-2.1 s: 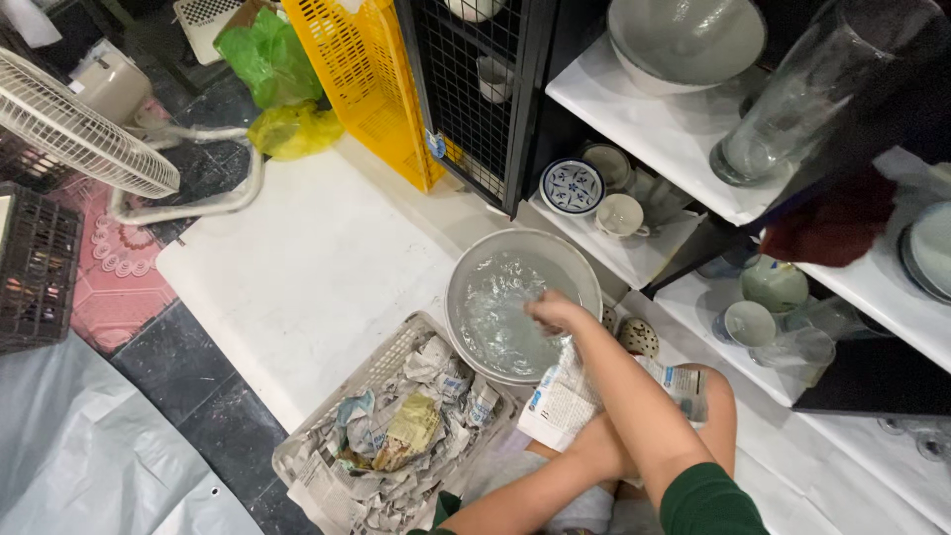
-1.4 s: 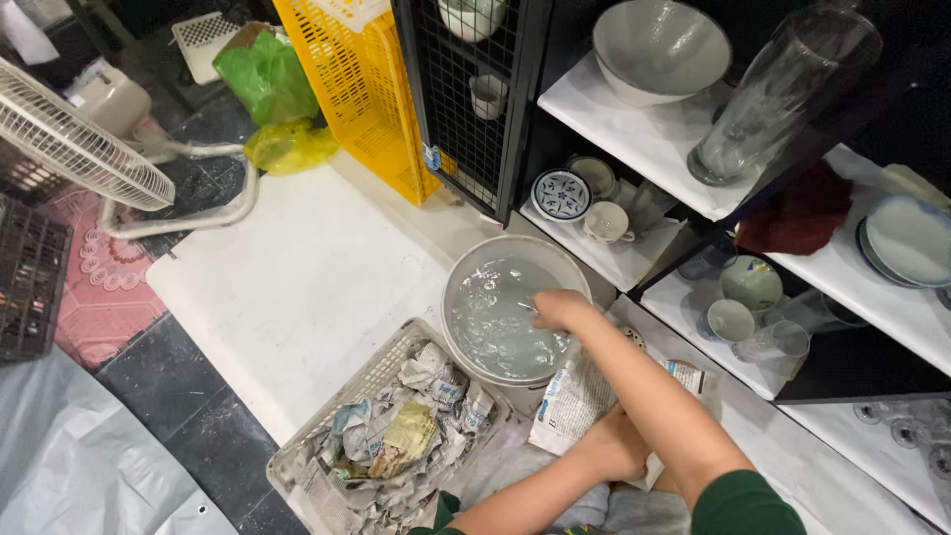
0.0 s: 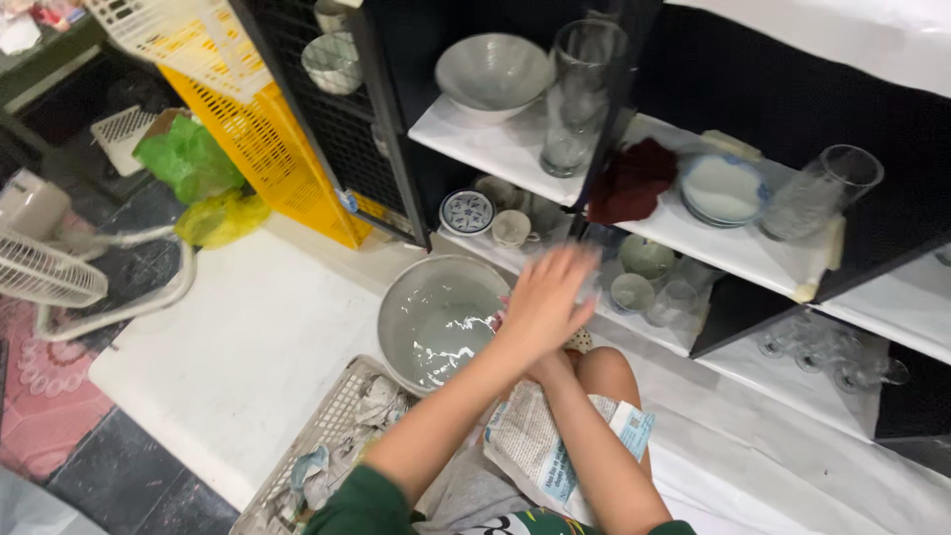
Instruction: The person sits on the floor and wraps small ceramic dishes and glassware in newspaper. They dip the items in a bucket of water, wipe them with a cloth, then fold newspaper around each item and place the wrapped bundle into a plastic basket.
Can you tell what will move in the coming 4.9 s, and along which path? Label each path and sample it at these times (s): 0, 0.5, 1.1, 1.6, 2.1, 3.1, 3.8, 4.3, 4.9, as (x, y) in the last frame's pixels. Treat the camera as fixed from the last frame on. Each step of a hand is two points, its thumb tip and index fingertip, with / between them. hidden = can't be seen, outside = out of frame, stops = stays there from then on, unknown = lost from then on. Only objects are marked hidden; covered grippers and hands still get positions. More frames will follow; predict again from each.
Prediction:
small clear glass: hidden hidden (490, 323) (492, 314) (468, 329) (474, 333) (495, 340) (495, 336) (495, 332)
dark red cloth: (633, 181) (642, 185) (446, 307) (474, 321) (470, 343) (446, 320) (538, 245) (650, 182) (648, 195)
left hand: (589, 303)/(591, 254) (642, 213)/(626, 172) (445, 307)/(441, 310) (474, 327)/(472, 328) (450, 326)/(453, 333) (448, 317)/(445, 302) (545, 244)/(544, 220) (658, 228)/(678, 170) (494, 401)/(486, 404)
right hand: (503, 336)/(507, 302) (504, 322)/(497, 314) (499, 322)/(487, 313) (495, 324)/(499, 305) (482, 332)/(472, 318) (471, 347)/(469, 322) (480, 340)/(483, 328) (484, 340)/(486, 320) (495, 314)/(485, 323)

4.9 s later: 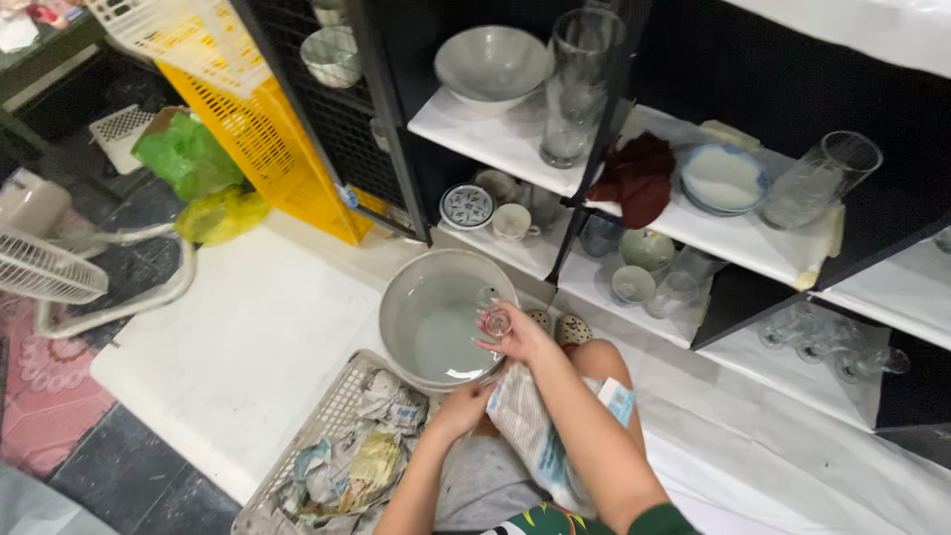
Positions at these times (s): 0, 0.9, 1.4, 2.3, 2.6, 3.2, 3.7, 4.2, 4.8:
small clear glass: (495, 320) (543, 376) (532, 394) (531, 418) (535, 407) hidden hidden hidden hidden
white newspaper sheet with blue print: (535, 424) (528, 376) (535, 376) (536, 400) (539, 392) (551, 377) (549, 390) (548, 385) (546, 393)
left hand: (495, 388)/(486, 391) (487, 374)/(482, 374) (502, 410)/(510, 408) (502, 450)/(516, 416) (507, 414)/(526, 395) (539, 408)/(547, 404) (536, 402)/(532, 384) (526, 424)/(532, 399) (549, 409)/(538, 394)
right hand: (494, 302)/(485, 311) (545, 367)/(538, 350) (525, 404)/(522, 380) (544, 490)/(538, 432) (556, 490)/(546, 453) (602, 423)/(600, 413) (581, 420)/(582, 402) (570, 436)/(562, 406) (575, 446)/(571, 404)

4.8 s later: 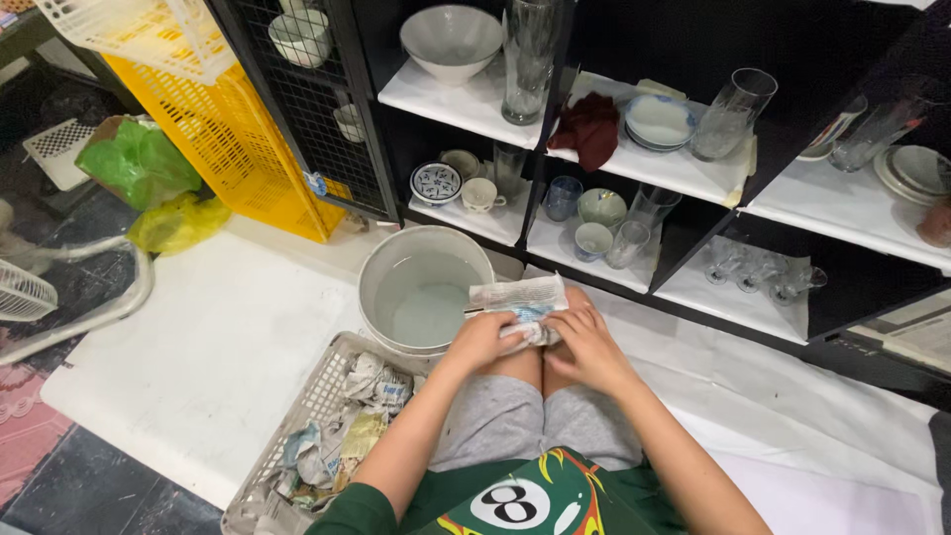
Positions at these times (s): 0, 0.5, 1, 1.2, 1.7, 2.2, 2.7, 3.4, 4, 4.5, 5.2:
white newspaper sheet with blue print: (522, 311) (525, 310) (524, 312) (521, 309) (522, 317) (509, 315) (524, 315) (551, 315) (550, 306) (556, 303) (557, 296)
left hand: (525, 337)/(514, 329) (518, 342)/(516, 318) (518, 342)/(519, 322) (516, 329)/(517, 306) (512, 332)/(508, 315) (503, 314)/(471, 289) (514, 315)/(500, 294) (547, 314)/(548, 302) (546, 317)/(544, 306) (559, 320)/(556, 306) (577, 327)/(567, 294)
right hand: (551, 360)/(544, 321) (547, 354)/(539, 324) (542, 346)/(541, 321) (546, 338)/(546, 318) (544, 337)/(542, 309) (544, 332)/(538, 310) (527, 337)/(535, 293) (540, 332)/(548, 295) (533, 316)/(539, 297) (549, 304)/(546, 297) (567, 289)/(553, 295)

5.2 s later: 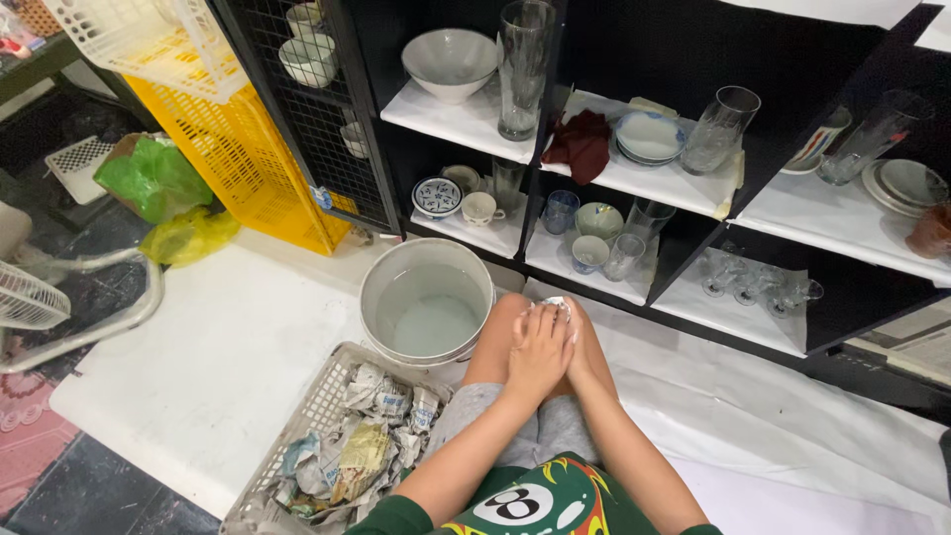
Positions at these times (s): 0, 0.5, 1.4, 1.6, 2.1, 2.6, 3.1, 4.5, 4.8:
white newspaper sheet with blue print: (554, 311) (568, 316) (558, 340) (554, 343) (560, 346) (566, 345) (590, 337) (594, 338) (584, 334)
left hand: (573, 340)/(562, 308) (513, 327)/(512, 308) (530, 333)/(544, 337) (530, 338)/(541, 340) (533, 337)/(545, 337) (569, 379)/(562, 323) (589, 365)/(585, 331) (594, 359)/(597, 345) (590, 357)/(590, 342)
right hand: (564, 304)/(551, 310) (586, 296)/(579, 304) (536, 333)/(542, 328) (535, 355)/(566, 292) (536, 339)/(554, 327) (566, 315)/(564, 315) (576, 315)/(582, 312) (579, 342)/(591, 312) (578, 354)/(599, 301)

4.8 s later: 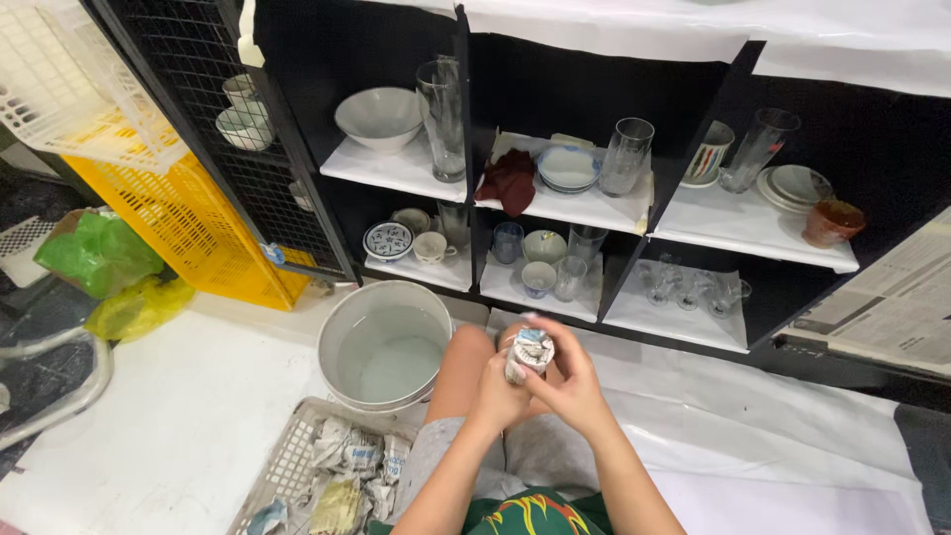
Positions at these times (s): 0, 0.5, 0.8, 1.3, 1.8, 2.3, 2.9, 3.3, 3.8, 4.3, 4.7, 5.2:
white newspaper sheet with blue print: (529, 352) (527, 353) (525, 356) (540, 348) (546, 349) (545, 349) (546, 346) (545, 341) (549, 341) (536, 326) (547, 323) (592, 329)
left hand: (541, 374)/(540, 359) (537, 377)/(534, 358) (535, 378)/(533, 362) (548, 377)/(540, 330) (518, 334)/(545, 336) (520, 330)/(537, 327) (513, 329)/(532, 328) (522, 329)/(535, 324) (521, 326)/(534, 324) (510, 312)/(521, 314) (508, 307)/(537, 309) (571, 320)/(587, 319)
right hand: (522, 372)/(535, 319) (526, 374)/(529, 324) (526, 383)/(528, 326) (545, 362)/(551, 317) (553, 364)/(562, 318) (543, 368)/(556, 324) (540, 359)/(551, 319) (542, 356)/(554, 316) (545, 349)/(557, 313) (530, 329)/(543, 293) (547, 324)/(563, 286) (586, 326)/(600, 290)

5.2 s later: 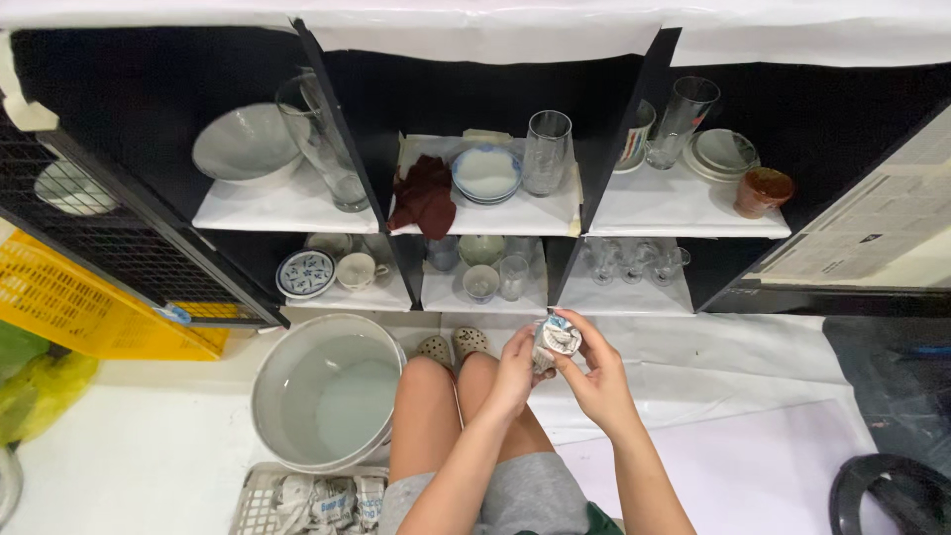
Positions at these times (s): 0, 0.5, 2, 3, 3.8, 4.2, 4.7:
white newspaper sheet with blue print: (554, 340) (460, 376) (309, 466) (301, 475) stops
yellow and green newspaper bundle: outside outside hidden (295, 514) (429, 411) (455, 370) (449, 384)
left hand: (530, 333)/(547, 327) (456, 388)/(448, 362) (307, 469)/(277, 478) outside/(250, 525) (381, 424)/(370, 400) (409, 408)/(402, 382) (440, 403)/(436, 385)
right hand: (549, 357)/(557, 313) (461, 373)/(461, 341) (368, 446)/(362, 451) (354, 520)/(335, 473) (463, 401)/(457, 398) (489, 409)/(492, 402) (530, 413)/(504, 387)

